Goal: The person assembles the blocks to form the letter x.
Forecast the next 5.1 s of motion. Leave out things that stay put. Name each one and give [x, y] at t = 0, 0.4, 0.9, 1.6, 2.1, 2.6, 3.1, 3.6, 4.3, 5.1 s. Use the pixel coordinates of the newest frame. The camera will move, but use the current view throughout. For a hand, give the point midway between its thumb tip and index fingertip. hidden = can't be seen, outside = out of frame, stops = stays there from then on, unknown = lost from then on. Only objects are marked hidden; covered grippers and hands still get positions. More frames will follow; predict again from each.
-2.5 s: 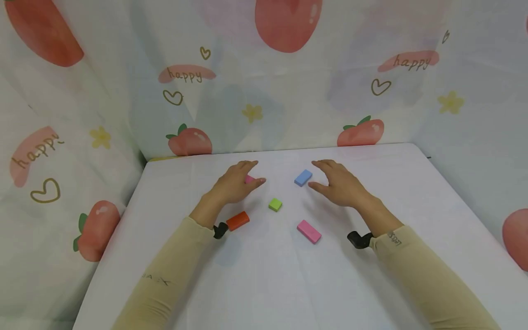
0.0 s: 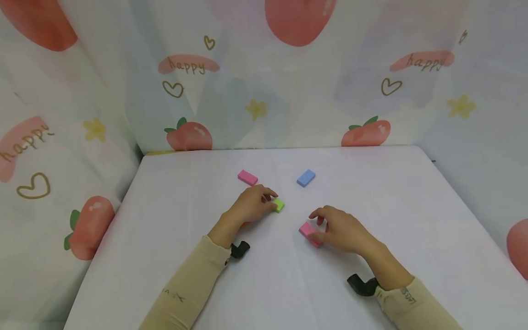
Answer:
pink rectangular block: [311, 234] [311, 233] [311, 232] [309, 230] [307, 229] [305, 227] [303, 225] [301, 224] [299, 222] [296, 220]
right hand: [318, 228] [319, 232] [318, 233] [317, 230] [315, 229] [314, 227] [311, 224] [310, 223] [307, 221] [304, 220]

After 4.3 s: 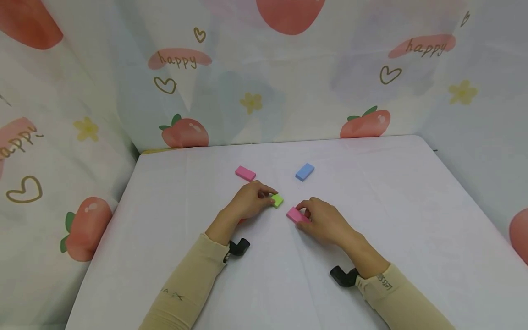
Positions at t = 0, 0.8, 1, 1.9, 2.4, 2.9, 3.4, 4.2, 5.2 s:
pink rectangular block: [298, 217] [294, 215] [294, 215] [292, 214] [291, 212] stops
right hand: [306, 217] [303, 215] [303, 215] [301, 213] [300, 212] stops

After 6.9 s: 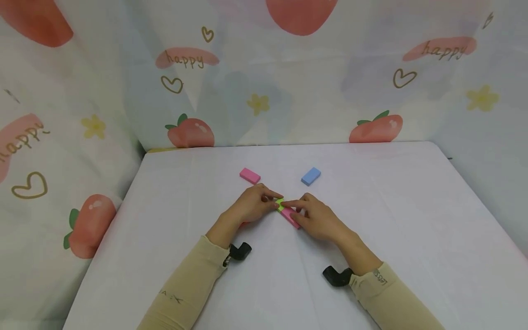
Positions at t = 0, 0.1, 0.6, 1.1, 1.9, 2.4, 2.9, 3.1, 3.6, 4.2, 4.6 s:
left hand: [290, 201] [290, 201] [289, 201] [289, 203] [277, 207] [262, 212] [255, 219] [254, 218] [256, 219] [261, 219] [265, 219]

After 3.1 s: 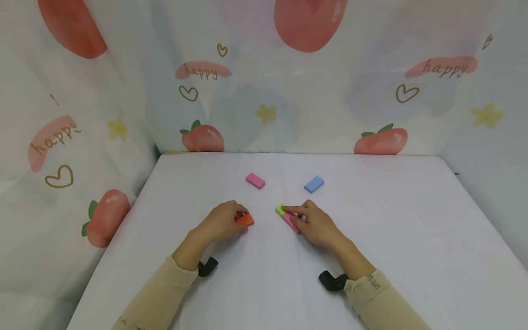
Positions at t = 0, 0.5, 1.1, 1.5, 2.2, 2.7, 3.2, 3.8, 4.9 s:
orange rectangular block: [243, 222] [246, 221] [251, 222] [255, 222] [261, 222] [264, 220] [268, 219] stops
left hand: [257, 220] [259, 221] [263, 222] [268, 222] [274, 222] [277, 220] [280, 219] [283, 218] [285, 217]

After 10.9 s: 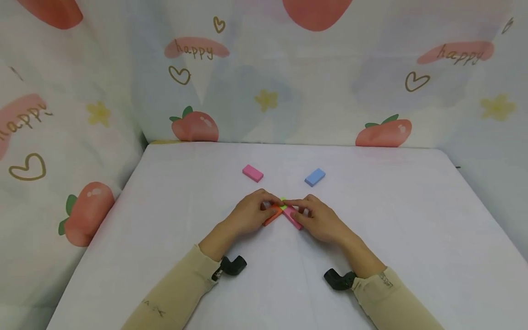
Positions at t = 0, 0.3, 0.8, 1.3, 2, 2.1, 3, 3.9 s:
right hand: [299, 209] [299, 206] [307, 197] [317, 187] [324, 175] [324, 175] [323, 179] [319, 183]

